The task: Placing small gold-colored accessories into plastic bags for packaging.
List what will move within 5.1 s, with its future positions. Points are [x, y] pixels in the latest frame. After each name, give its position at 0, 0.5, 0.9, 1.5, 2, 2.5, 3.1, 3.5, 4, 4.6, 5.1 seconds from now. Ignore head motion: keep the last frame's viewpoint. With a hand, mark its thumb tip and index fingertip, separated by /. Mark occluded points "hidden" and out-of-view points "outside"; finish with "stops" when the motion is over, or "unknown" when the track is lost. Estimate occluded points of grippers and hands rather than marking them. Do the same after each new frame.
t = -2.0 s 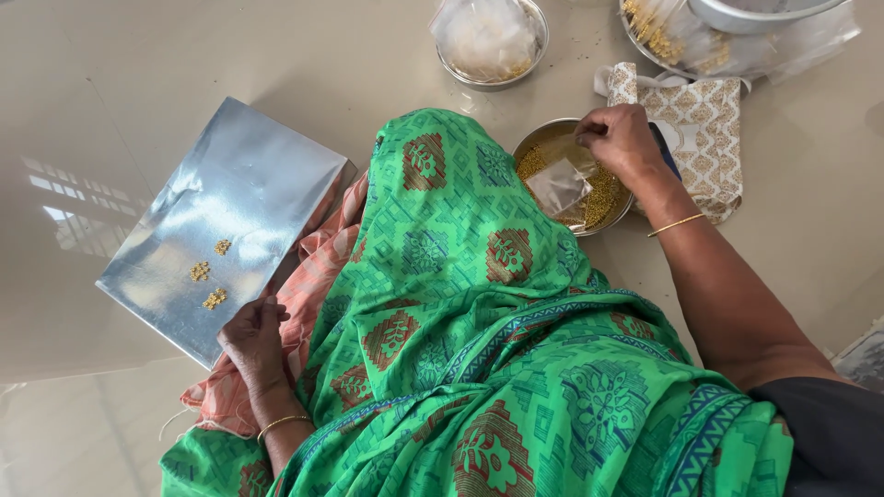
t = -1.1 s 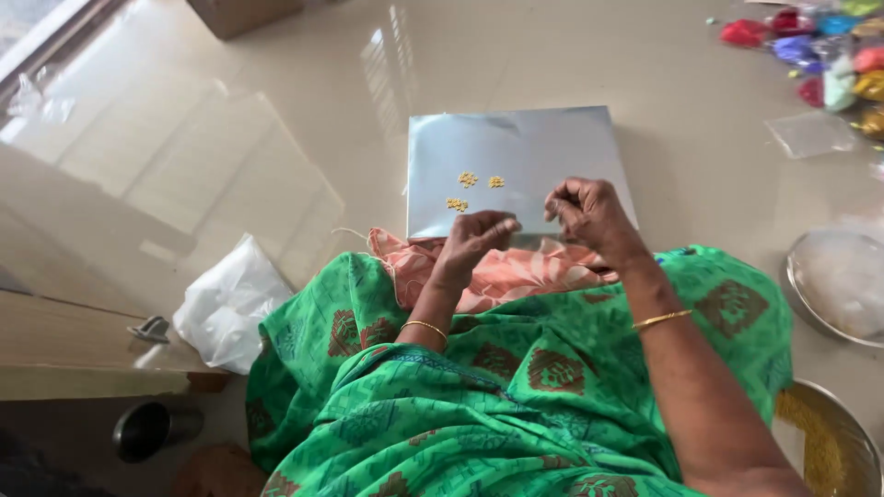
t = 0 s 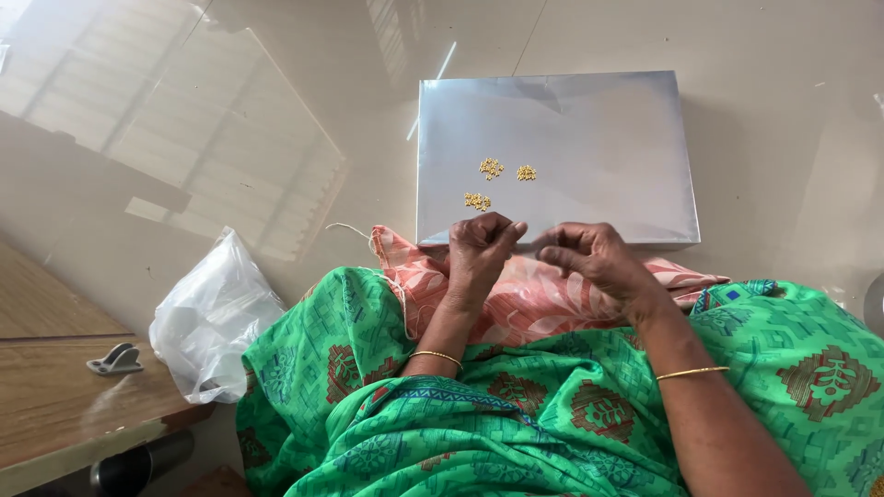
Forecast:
left hand: [523, 225]/[516, 236] [529, 236]/[535, 234] [526, 230]/[525, 238] [530, 226]/[536, 235] [531, 236]/[534, 241] [537, 227]/[516, 250] [559, 252]/[541, 253] [538, 240]/[534, 240] [515, 224]/[517, 225] [516, 247]/[534, 217] [533, 269]/[529, 264]
right hand: [547, 246]/[537, 248] [541, 240]/[554, 259] [546, 229]/[544, 252] [551, 233]/[560, 248] [548, 225]/[556, 255] [549, 230]/[547, 212] [558, 238]/[548, 241] [564, 232]/[556, 232] [570, 220]/[557, 224] [546, 232]/[544, 229] [549, 251]/[549, 238]

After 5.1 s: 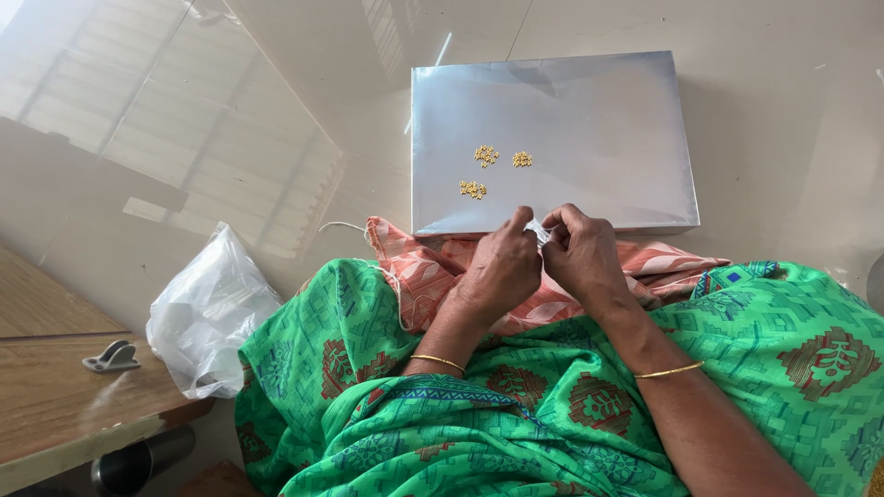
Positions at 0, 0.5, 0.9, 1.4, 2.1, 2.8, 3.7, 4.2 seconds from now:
small clear plastic bag: [537, 233] [456, 234] [458, 230] [462, 231] [464, 233] [461, 233] [457, 232] [445, 218]
bunch of small gold beads: [472, 189] [463, 195] hidden hidden hidden hidden [450, 225] hidden
left hand: [533, 256]/[529, 251] [439, 221]/[439, 222] [446, 223]/[441, 229] [446, 223]/[443, 224] [451, 222]/[448, 225] [448, 223]/[449, 222] [455, 232]/[459, 219] [435, 209]/[437, 201]
right hand: [549, 237]/[548, 224] [492, 214]/[471, 193] [481, 219]/[458, 200] [493, 241]/[470, 216] [490, 238]/[470, 226] [503, 233]/[486, 230] [460, 213]/[446, 204] [497, 236]/[476, 220]

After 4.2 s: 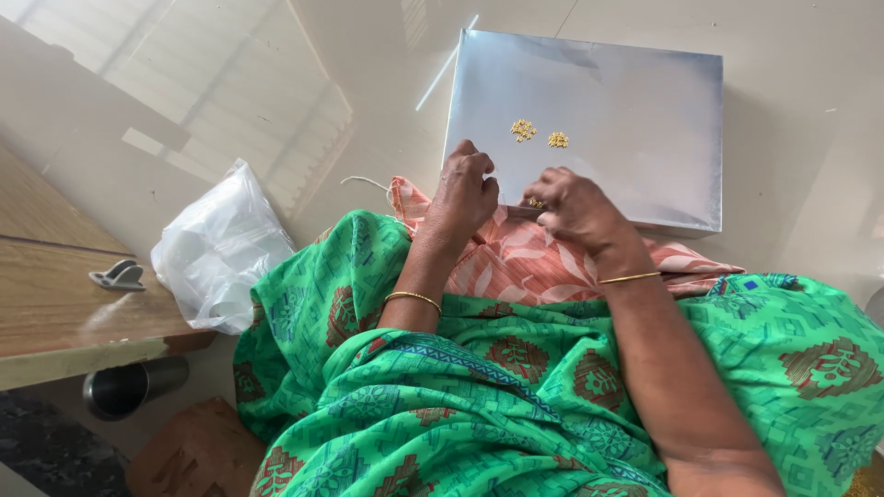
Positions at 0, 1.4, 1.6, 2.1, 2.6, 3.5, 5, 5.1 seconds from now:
small clear plastic bag: [495, 189] [492, 187] [493, 189] hidden hidden hidden [538, 201] [537, 202]
left hand: [486, 179]/[489, 171] [480, 176]/[482, 169] [481, 179]/[484, 173] [527, 253]/[528, 253] [528, 252]/[528, 252] [531, 253]/[533, 250] [517, 196]/[535, 194] [507, 198]/[527, 197]
right hand: [544, 214]/[526, 195] [513, 222]/[503, 222] [522, 221]/[517, 220] [572, 212]/[568, 211] [563, 220]/[572, 213] [565, 222]/[571, 213] [569, 187]/[546, 184] [562, 194]/[550, 190]

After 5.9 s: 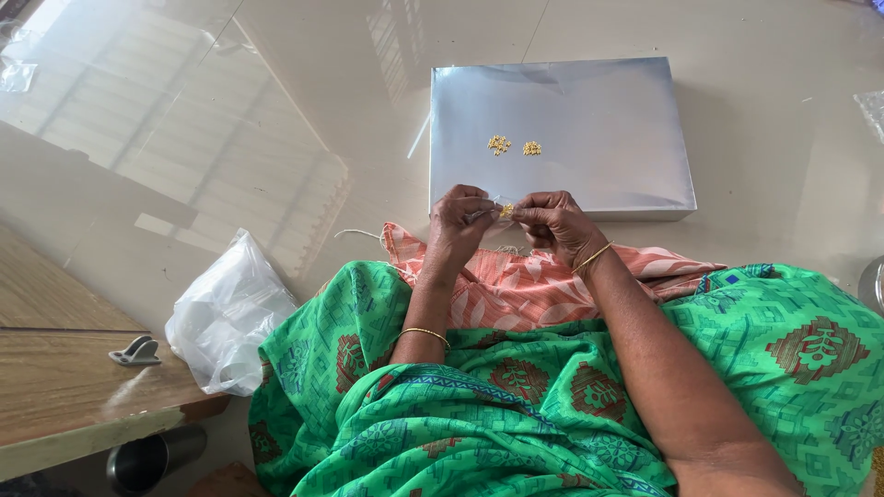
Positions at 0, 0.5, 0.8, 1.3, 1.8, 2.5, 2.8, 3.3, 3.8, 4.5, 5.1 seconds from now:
small clear plastic bag: [504, 214] [504, 215] [497, 222] [500, 216] [509, 223] [523, 220] [521, 221] [516, 226] [529, 245] [535, 245] [523, 253]
bunch of small gold beads: [507, 211] [507, 215] [496, 223] [506, 220] [512, 222] [527, 218] [525, 220] [518, 222] [539, 252] [549, 252] [534, 262]
left hand: [497, 215]/[498, 206] [481, 216]/[497, 209] [493, 203]/[488, 206] [502, 207]/[495, 212] [482, 219]/[496, 217] [501, 216]/[510, 211] [498, 223]/[507, 213] [500, 228]/[499, 199] [501, 238]/[524, 215] [519, 251]/[521, 224] [507, 233]/[514, 219]
right hand: [517, 210]/[519, 215] [520, 209]/[516, 210] [514, 217]/[508, 216] [518, 214]/[514, 214] [531, 218]/[527, 216] [526, 237]/[525, 234] [527, 237]/[526, 242] [529, 241]/[533, 248] [552, 243]/[536, 227] [553, 235]/[551, 236] [544, 246]/[545, 247]

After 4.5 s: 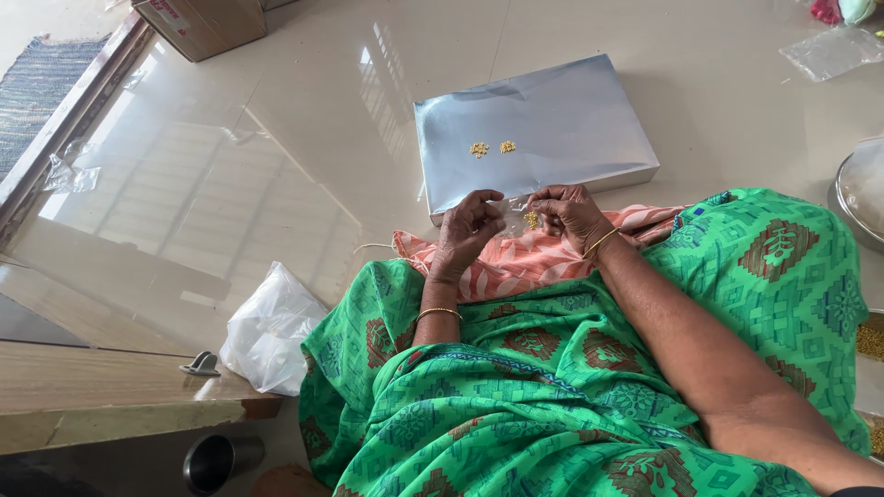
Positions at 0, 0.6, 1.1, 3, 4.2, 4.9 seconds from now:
left hand: [503, 221]/[501, 198] [489, 207]/[492, 194] [498, 210]/[483, 171] [520, 250]/[533, 222] [525, 258]/[520, 256] [510, 230]/[506, 229]
right hand: [533, 206]/[531, 207] [527, 217]/[528, 218] [528, 206]/[525, 205] [769, 108]/[758, 110] [523, 191]/[530, 191] [509, 229]/[505, 226]

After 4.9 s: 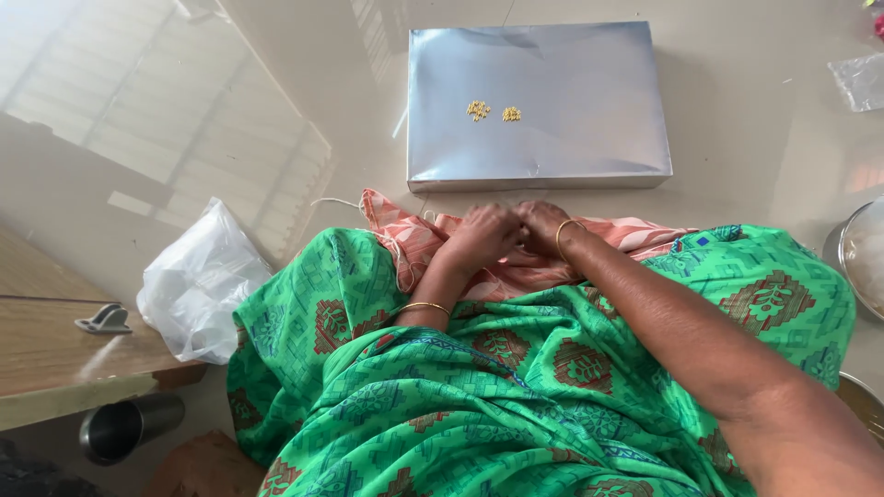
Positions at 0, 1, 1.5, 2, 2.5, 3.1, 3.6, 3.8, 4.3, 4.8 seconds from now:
small clear plastic bag: hidden [501, 201] [513, 202] [514, 201] [516, 185] [511, 185] [517, 188] [517, 200] [513, 212] [510, 209]
few loose gold beads: hidden [560, 191] hidden hidden hidden hidden hidden hidden [525, 196] [505, 215]
left hand: [524, 240]/[519, 236] [496, 180]/[498, 189] [507, 192]/[512, 195] [511, 187]/[511, 196] [509, 174]/[508, 195] [519, 191]/[498, 185] [506, 197]/[520, 192] [501, 204]/[513, 195] [501, 209]/[510, 201] [495, 193]/[502, 190]
right hand: [519, 233]/[516, 227] [549, 176]/[539, 185] [523, 196]/[528, 205] [520, 198]/[517, 202] [526, 187]/[535, 207] [515, 194]/[539, 210] [527, 188]/[544, 197] [526, 190]/[535, 197] [545, 195]/[527, 168] [559, 162]/[550, 161]

